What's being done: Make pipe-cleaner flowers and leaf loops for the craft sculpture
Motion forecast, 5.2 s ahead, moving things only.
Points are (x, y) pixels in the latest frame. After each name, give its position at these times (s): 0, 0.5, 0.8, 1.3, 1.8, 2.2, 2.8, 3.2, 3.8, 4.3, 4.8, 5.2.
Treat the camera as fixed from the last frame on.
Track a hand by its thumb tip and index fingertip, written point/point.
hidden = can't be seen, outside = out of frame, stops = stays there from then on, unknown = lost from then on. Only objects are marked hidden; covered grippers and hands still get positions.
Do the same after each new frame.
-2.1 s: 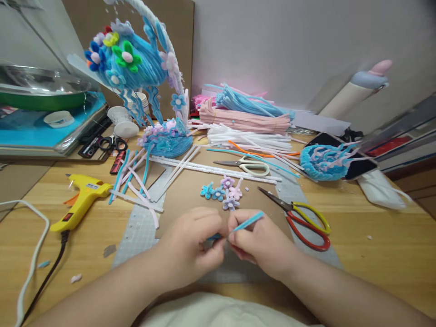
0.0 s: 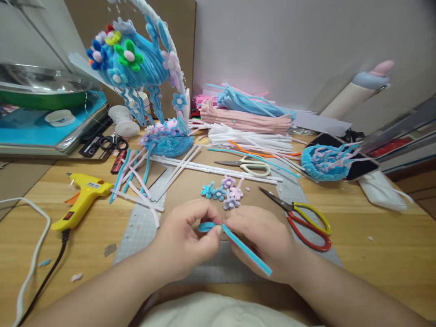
blue pipe-cleaner leaf loop: (225, 230) (224, 231) (220, 230) (216, 223) (222, 217) (222, 217) (222, 220) (222, 218) (221, 215) (220, 219) (226, 215) (226, 218)
left hand: (217, 228)/(219, 232) (217, 232)/(220, 237) (219, 230)/(223, 238) (219, 227)/(220, 227) (222, 204)/(214, 214) (228, 215)/(221, 220) (224, 211)/(217, 218) (223, 209)/(218, 215) (221, 205)/(215, 214) (231, 226)/(229, 220) (220, 212)/(219, 209) (218, 213)/(217, 215)
right hand: (231, 238)/(223, 235) (230, 235)/(229, 245) (226, 226)/(230, 236) (230, 227)/(228, 234) (222, 216)/(220, 229) (218, 219)/(221, 233) (220, 224)/(226, 238) (219, 221)/(224, 233) (221, 219)/(226, 234) (223, 221)/(228, 235) (228, 220)/(232, 233) (228, 220)/(232, 234)

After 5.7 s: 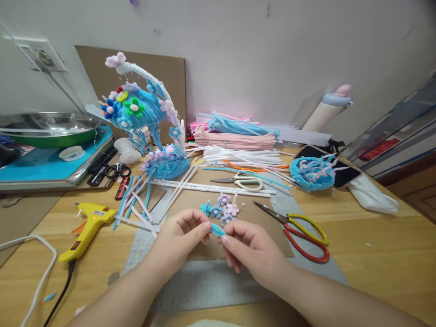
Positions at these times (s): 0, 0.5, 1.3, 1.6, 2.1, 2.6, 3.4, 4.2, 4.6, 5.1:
blue pipe-cleaner leaf loop: (219, 233) (215, 240) (218, 236) (216, 245) (215, 246) (215, 251) (213, 241) (214, 240) (213, 241) (215, 235)
left hand: (216, 223)/(209, 228) (221, 233)/(214, 239) (220, 233)/(216, 239) (217, 231)/(216, 244) (215, 234)/(213, 247) (214, 241)/(212, 245) (173, 119)/(174, 122) (164, 116)/(170, 122) (170, 125)/(172, 121) (165, 136)/(159, 128)
right hand: (219, 237)/(222, 248) (216, 239)/(214, 255) (214, 239)/(218, 250) (211, 248)/(218, 255) (210, 253)/(215, 260) (208, 255)/(217, 262) (208, 241)/(217, 252) (208, 242)/(217, 253) (206, 241)/(216, 251) (216, 237)/(216, 247)

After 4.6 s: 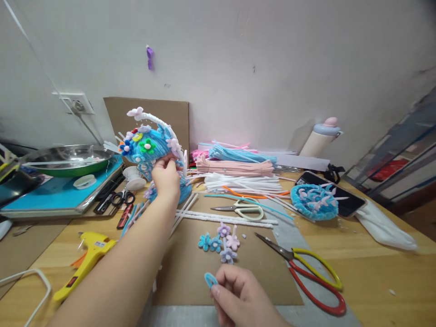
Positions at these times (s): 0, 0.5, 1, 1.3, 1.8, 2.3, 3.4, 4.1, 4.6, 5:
blue pipe-cleaner leaf loop: (212, 282) (214, 275) (214, 274) (214, 274) (225, 265) (218, 277) (222, 275) (223, 278) (219, 268) (219, 270)
left hand: (175, 159)/(177, 154) (169, 171)/(165, 164) (167, 127)/(167, 129) (165, 127)/(167, 128) (188, 172)/(188, 168) (218, 262)/(214, 276) (222, 268)/(220, 273) (216, 269)/(216, 263) (208, 257)/(208, 256) (206, 262)/(207, 261)
right hand: (204, 283)/(215, 294) (214, 278)/(216, 289) (213, 276)/(216, 289) (211, 276)/(216, 288) (225, 255)/(218, 270) (219, 261)/(219, 276) (218, 266)/(221, 275) (220, 281)/(228, 294) (222, 268)/(227, 285) (223, 271)/(230, 288)

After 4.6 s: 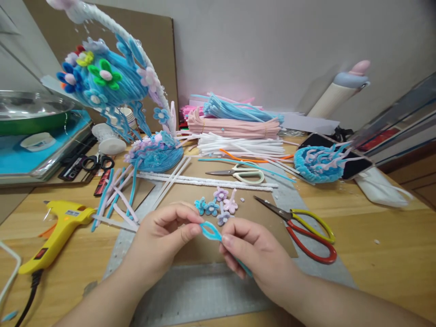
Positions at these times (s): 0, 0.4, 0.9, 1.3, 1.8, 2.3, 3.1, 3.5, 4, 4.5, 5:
blue pipe-cleaner leaf loop: (215, 235) (216, 237) (215, 235) (213, 237) (213, 240) (212, 243) (213, 238) (213, 241) (199, 238) (212, 245) (216, 240)
left hand: (203, 225)/(202, 224) (199, 229)/(200, 229) (203, 229)/(203, 219) (216, 242)/(217, 225) (218, 243)/(216, 235) (208, 221)/(206, 226) (206, 222)/(198, 234) (205, 217)/(203, 223) (197, 213)/(189, 223) (207, 220)/(204, 231) (218, 233)/(208, 241)
right hand: (220, 235)/(225, 252) (221, 239)/(229, 255) (222, 240)/(229, 257) (217, 241)/(222, 257) (216, 241)/(221, 257) (211, 245)/(214, 259) (214, 242)/(218, 255) (210, 241)/(209, 252) (201, 262)/(211, 271) (209, 243)/(213, 256) (211, 241)/(218, 252)

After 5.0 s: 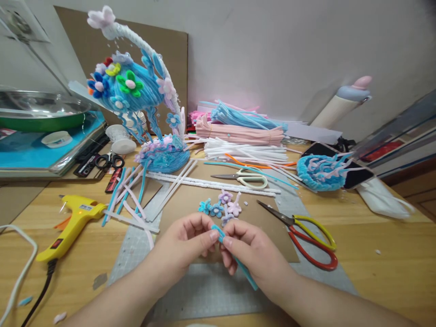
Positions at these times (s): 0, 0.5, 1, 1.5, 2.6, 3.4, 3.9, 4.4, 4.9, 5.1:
blue pipe-cleaner leaf loop: (222, 238) (214, 244) (216, 243) (221, 237) (223, 236) (222, 243) (224, 243) (225, 248) (224, 239) (233, 224)
left hand: (226, 231)/(215, 239) (218, 250)/(216, 244) (212, 241)/(213, 240) (216, 223)/(215, 229) (216, 222)/(216, 224) (226, 245)/(223, 240) (219, 229)/(215, 228) (217, 230)/(212, 236) (223, 233)/(219, 237) (214, 220)/(210, 224)
right hand: (218, 238)/(223, 250) (214, 255)/(223, 260) (215, 250)/(223, 257) (217, 236)/(222, 248) (219, 237)/(221, 247) (222, 249)/(224, 265) (225, 246)/(229, 261) (225, 251)/(228, 268) (220, 246)/(222, 256) (230, 224)/(230, 232)

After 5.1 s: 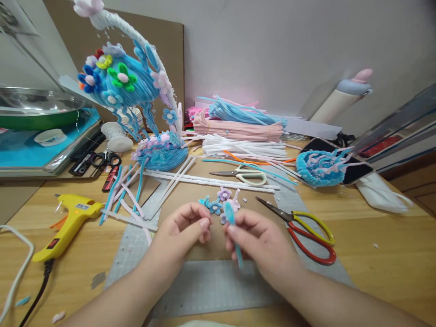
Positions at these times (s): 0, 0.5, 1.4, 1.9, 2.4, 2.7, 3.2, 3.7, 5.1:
blue pipe-cleaner leaf loop: (232, 222) (219, 234) (221, 238) (214, 233) (215, 233) (201, 247) (111, 317) (117, 316) (213, 236)
left hand: (212, 217)/(208, 221) (197, 206)/(192, 205) (206, 235)/(209, 241) (207, 230)/(209, 235) (205, 230)/(211, 235) (157, 267)/(167, 257) outside outside unknown
right hand: (228, 221)/(229, 229) (231, 236)/(225, 233) (231, 229)/(226, 229) (222, 230)/(221, 233) (222, 236)/(216, 233) (214, 246)/(212, 249) (129, 311)/(128, 321) (133, 313)/(132, 325) (226, 239)/(218, 239)

